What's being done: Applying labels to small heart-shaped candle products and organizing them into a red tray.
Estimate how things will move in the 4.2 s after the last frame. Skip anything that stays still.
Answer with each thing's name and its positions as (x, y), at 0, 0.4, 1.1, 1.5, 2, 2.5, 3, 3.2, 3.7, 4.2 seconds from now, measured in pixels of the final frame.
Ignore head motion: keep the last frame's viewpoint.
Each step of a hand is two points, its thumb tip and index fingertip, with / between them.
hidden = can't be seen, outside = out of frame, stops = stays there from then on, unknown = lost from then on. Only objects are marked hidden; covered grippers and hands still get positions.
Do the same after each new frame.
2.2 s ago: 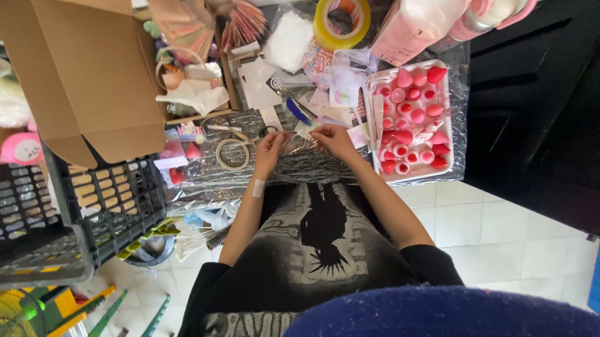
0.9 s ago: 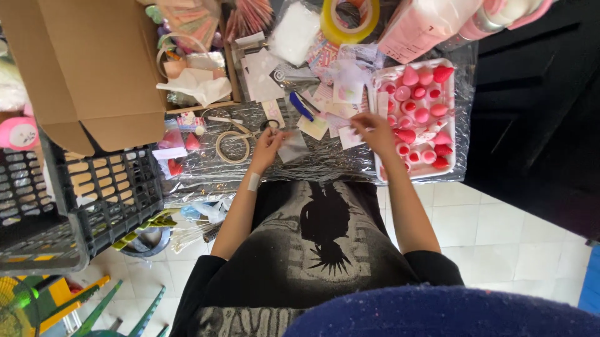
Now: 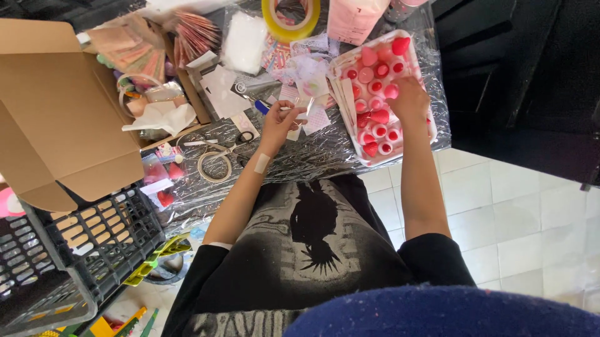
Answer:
small clear plastic bag: (300, 113) (285, 120) (248, 148) (228, 158) (222, 160) (222, 161) (226, 160) (228, 161) (224, 162) (222, 169)
pink strawberry-shaped candle: (392, 91) (382, 83) (259, 124) (241, 144) (237, 145) (236, 151) (235, 152) (236, 154) (232, 156) (230, 163)
left hand: (296, 110)/(291, 108) (278, 116)/(274, 115) (246, 148)/(238, 139) (227, 159)/(220, 152) (224, 165)/(212, 151) (227, 166)/(215, 153) (230, 166)/(221, 156) (231, 167)/(223, 154) (229, 166)/(225, 152) (228, 171)/(220, 159)
right hand: (387, 96)/(393, 82) (380, 87)/(383, 74) (259, 132)/(255, 117) (238, 151)/(235, 139) (235, 153)/(230, 139) (235, 158)/(229, 146) (233, 156)/(229, 145) (235, 157)/(230, 148) (229, 157)/(232, 150) (234, 162)/(235, 155)

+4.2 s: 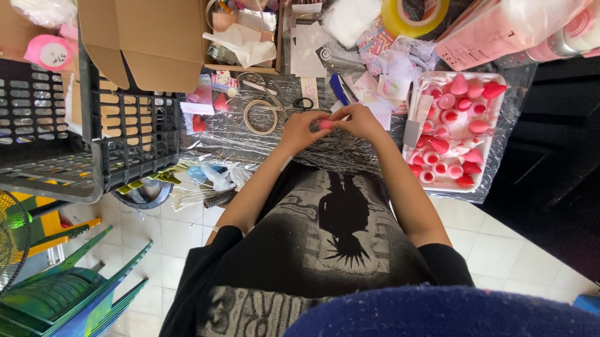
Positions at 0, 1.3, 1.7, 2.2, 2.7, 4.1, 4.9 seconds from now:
small clear plastic bag: (320, 126) (326, 129) (326, 127) (341, 122) (361, 111) (367, 112) (365, 120)
pink strawberry-shaped candle: (323, 124) (327, 127) (326, 125) (343, 120) (482, 117) (465, 127) (465, 127)
pink pot with red wax: (479, 108) (479, 108) (479, 108) (479, 108) (479, 108) (473, 111) (375, 101)
left hand: (330, 132)/(327, 116) (330, 142)/(337, 104) (328, 136)/(326, 101) (340, 130)/(342, 102) (364, 117)/(366, 103) (374, 112)/(373, 101) (375, 120)/(378, 96)
right hand: (331, 125)/(333, 119) (335, 126)/(340, 113) (337, 124)/(338, 114) (349, 124)/(352, 108) (481, 127)/(492, 123) (491, 110)/(491, 110) (395, 106)/(394, 97)

